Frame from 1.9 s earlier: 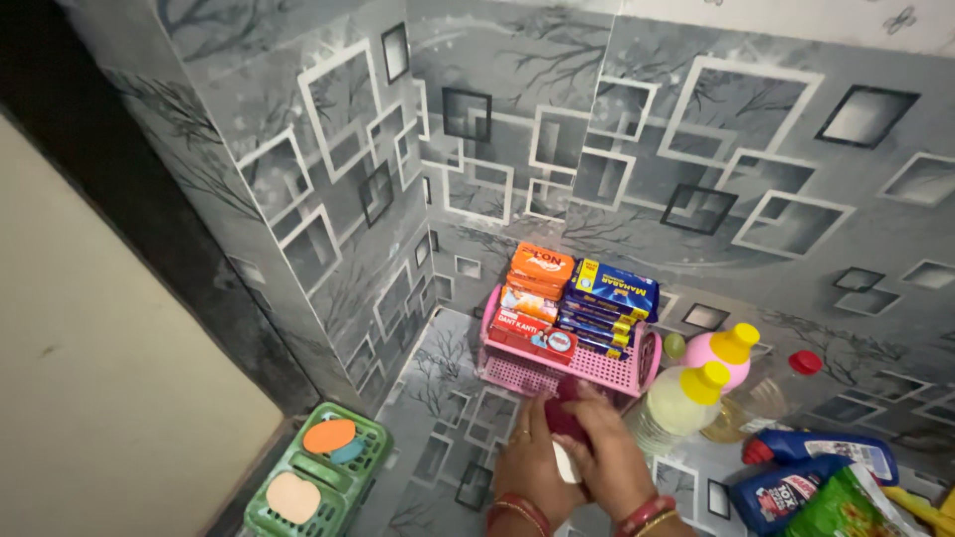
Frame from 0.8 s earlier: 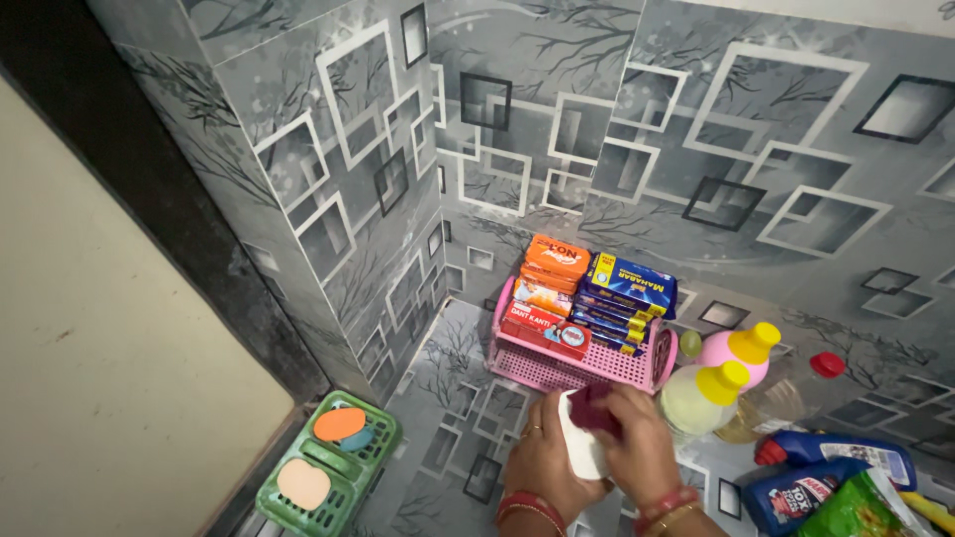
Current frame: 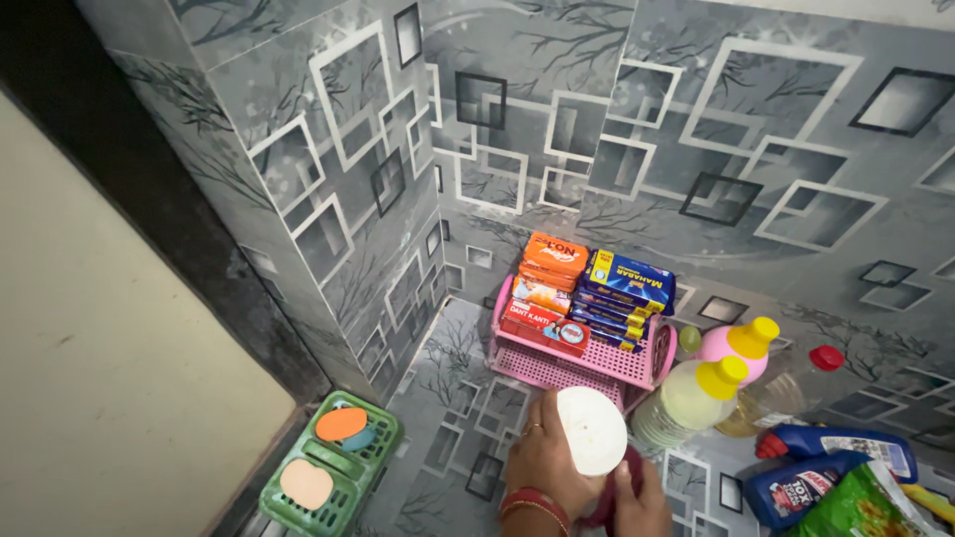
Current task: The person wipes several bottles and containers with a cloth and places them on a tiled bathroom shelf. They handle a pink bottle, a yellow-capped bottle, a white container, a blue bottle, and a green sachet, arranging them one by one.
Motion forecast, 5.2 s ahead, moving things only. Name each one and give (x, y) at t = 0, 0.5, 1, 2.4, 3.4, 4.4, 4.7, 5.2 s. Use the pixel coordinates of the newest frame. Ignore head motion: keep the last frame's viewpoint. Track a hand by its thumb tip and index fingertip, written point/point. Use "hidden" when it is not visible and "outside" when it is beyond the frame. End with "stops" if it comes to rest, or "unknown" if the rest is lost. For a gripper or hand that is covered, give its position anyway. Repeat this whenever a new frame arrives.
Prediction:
white cylindrical container: (591, 433) (579, 450) (597, 433) (588, 431) (588, 430) (596, 424) (624, 271) (858, 477)
maroon cloth: (622, 480) (577, 384) (624, 470) (610, 400) (600, 394) (679, 376) (695, 357) (889, 222)
left hand: (609, 465)/(548, 386) (604, 485)/(553, 395) (614, 486)/(559, 397) (612, 478)/(556, 392) (609, 468)/(555, 386) (626, 411)/(539, 335) (650, 263)/(568, 231) (874, 83)/(598, 88)
right hand: (621, 465)/(631, 453) (569, 405)/(572, 385) (629, 407)/(604, 411) (611, 421)/(611, 400) (596, 401)/(596, 380) (682, 346)/(671, 336) (645, 413)/(758, 301) (885, 163)/(767, 169)

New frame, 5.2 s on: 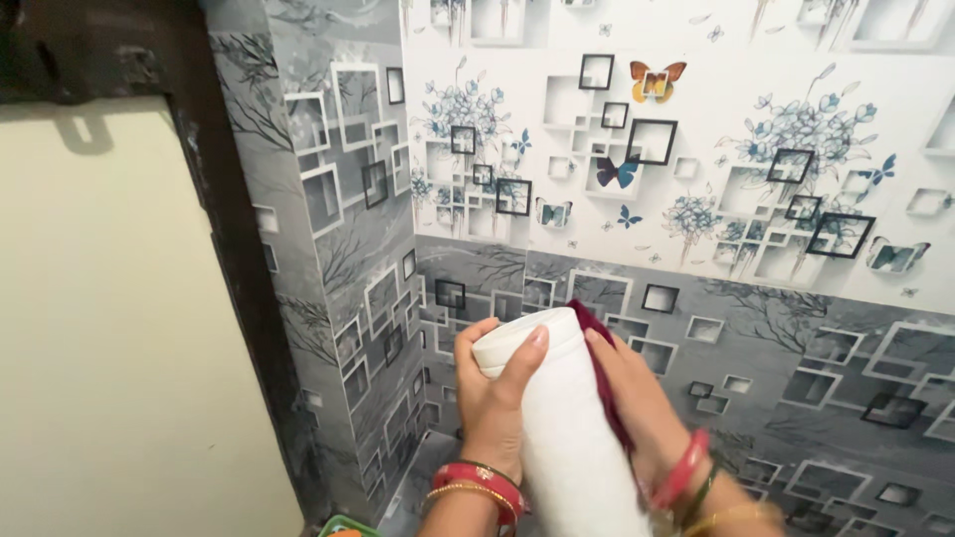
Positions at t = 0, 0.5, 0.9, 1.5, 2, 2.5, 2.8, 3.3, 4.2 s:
white cylindrical container: (567, 425) (482, 375) (527, 397) (561, 339) (519, 344) (545, 387) (576, 371) (570, 378) (571, 449)
maroon cloth: (600, 358) (539, 419) (618, 462) (617, 465) (650, 343) (551, 304) (626, 315) (612, 316) (594, 379)
left hand: (536, 331)/(498, 317) (466, 303)/(423, 298) (495, 305)/(433, 278) (625, 413)/(495, 317) (552, 415)/(461, 319) (573, 437)/(509, 334) (581, 434)/(522, 324) (572, 437)/(517, 334) (452, 444)/(435, 435)
right hand: (589, 339)/(565, 339) (511, 456)/(545, 364) (616, 425)/(571, 418) (619, 392)/(580, 385) (647, 298)/(634, 332) (524, 320)/(517, 286) (558, 267)/(570, 291) (552, 320)/(577, 304) (567, 424)/(588, 365)

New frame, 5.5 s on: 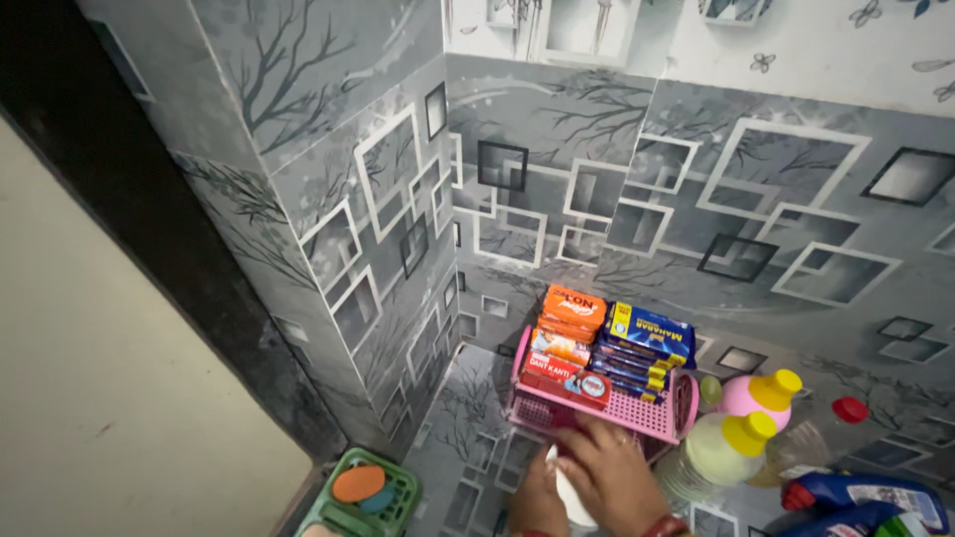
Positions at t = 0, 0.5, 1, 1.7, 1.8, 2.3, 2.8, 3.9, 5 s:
white cylindrical container: (571, 492) (580, 477) (548, 467) (567, 456) (575, 452) (590, 474) (586, 473) (471, 394) (494, 338)
maroon cloth: (564, 424) (620, 527) (567, 478) (574, 471) (578, 489) (684, 499) (748, 468) (636, 440) (633, 445)
left hand: (547, 460)/(545, 438) (540, 449)/(541, 431) (542, 459)/(548, 437) (543, 459)/(543, 435) (541, 458)/(542, 434) (592, 471)/(550, 421) (599, 528)/(556, 429) (476, 387)/(439, 393) (512, 376)/(508, 311)
right hand: (555, 464)/(556, 431) (621, 458)/(614, 449) (569, 478)/(560, 440) (580, 501)/(567, 476) (592, 522)/(574, 496) (686, 495)/(673, 465) (739, 454)/(733, 430) (631, 431)/(620, 416) (629, 437)/(613, 418)

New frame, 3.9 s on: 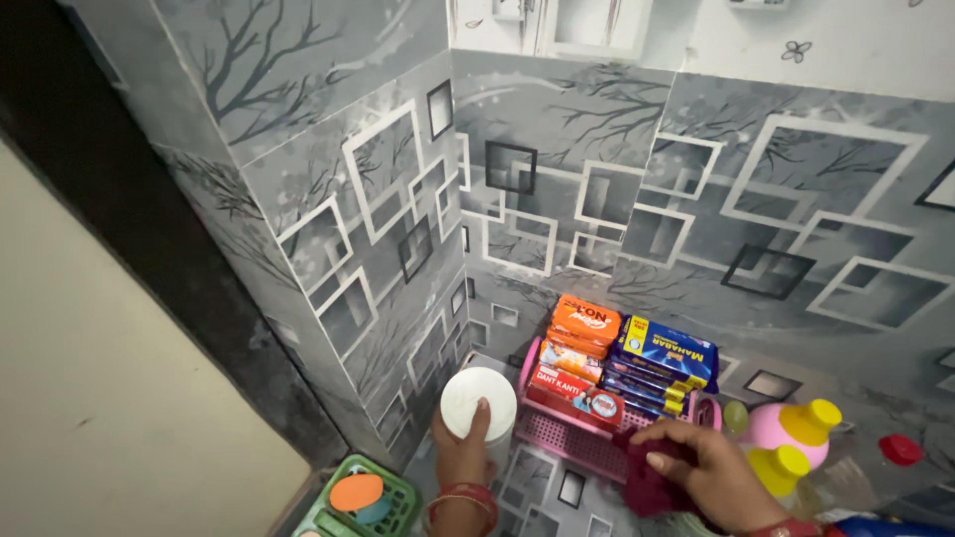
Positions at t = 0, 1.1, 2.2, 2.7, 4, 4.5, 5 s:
white cylindrical container: (479, 410) (505, 354) (578, 477) outside hidden (850, 506) (841, 501)
maroon cloth: (654, 474) (650, 479) (713, 483) outside outside outside outside
blue bottle with red nozzle and white label: (888, 531) (888, 531) (888, 531) (888, 531) hidden outside outside
left hand: (484, 404)/(447, 408) (521, 395)/(521, 325) outside/(589, 439) outside/(719, 486) (904, 513)/(894, 505) outside/(899, 520) outside/(896, 510)
right hand: (648, 464)/(637, 446) (646, 470)/(629, 447) (703, 463)/(687, 444) outside (920, 452)/(919, 473) outside outside/(859, 512)

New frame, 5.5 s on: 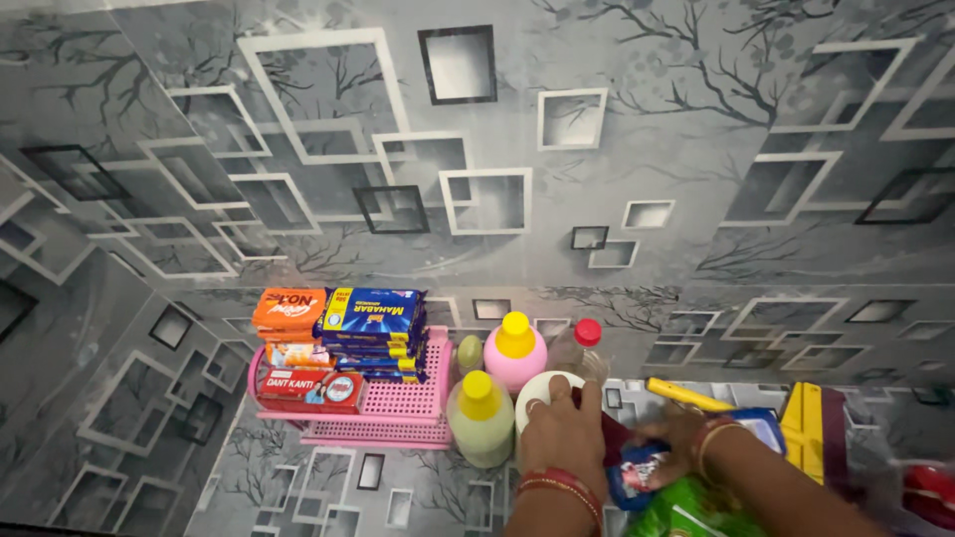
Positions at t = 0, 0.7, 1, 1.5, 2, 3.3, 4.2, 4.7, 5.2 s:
white cylindrical container: (545, 403) (547, 402) (548, 402) (556, 400) (558, 403) (645, 382) (654, 371) stops
maroon cloth: (610, 433) (614, 436) (616, 437) (618, 440) (549, 446) (586, 468) (794, 454) (756, 479) (760, 457)
blue bottle with red nozzle and white label: (749, 430) (913, 531) (913, 531) (913, 531) (913, 531) (913, 531) (907, 523) stops
blue bottle with 10X label: (639, 471) (732, 527) (761, 522) (761, 522) (761, 522) (761, 522) (760, 510) (749, 512) (744, 503)
green sachet: (689, 515) outside outside outside outside stops
yellow squeegee: (801, 428) (801, 428) (839, 443) (887, 452) stops
left hand: (585, 449)/(585, 391) (587, 462)/(588, 394) (585, 463)/(589, 395) (599, 465)/(591, 401) (571, 476)/(529, 447) (615, 459)/(585, 436) (734, 478)/(727, 466) (736, 475)/(731, 473) (703, 473)/(696, 463)
right hand: (648, 492)/(629, 440) (759, 512)/(748, 493) (720, 456)/(686, 419) (664, 456)/(652, 398) (558, 474)/(546, 398) (680, 421)/(677, 366) (795, 483)/(807, 447) (782, 498)/(754, 447) (795, 493)/(790, 451)

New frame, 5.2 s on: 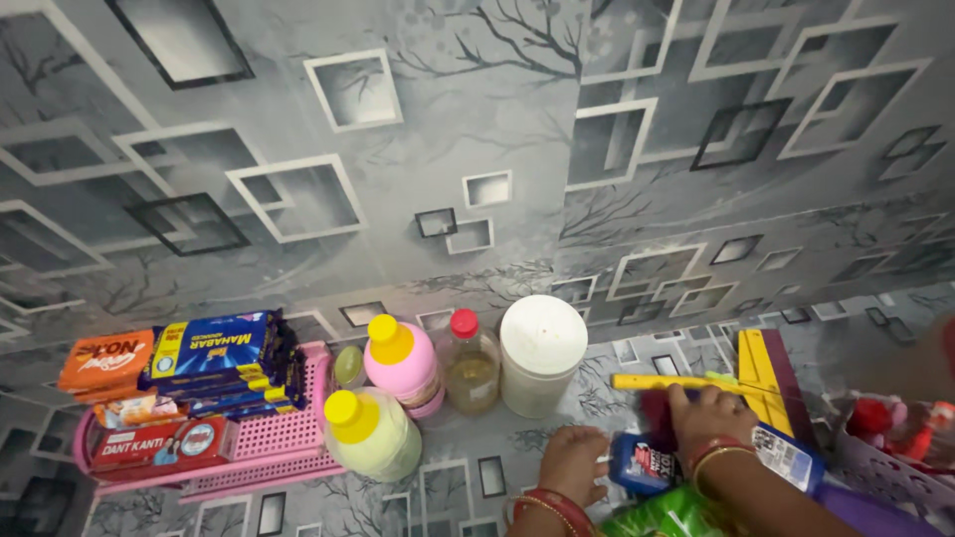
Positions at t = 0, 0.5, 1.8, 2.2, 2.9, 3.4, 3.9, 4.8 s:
maroon cloth: (658, 413) (647, 425) outside hidden outside outside outside hidden
left hand: (605, 443)/(600, 434) (613, 443)/(609, 438) (18, 259)/(339, 230) outside outside outside outside outside
right hand: (691, 441)/(683, 400) (688, 452)/(666, 397) (214, 162)/outside unknown

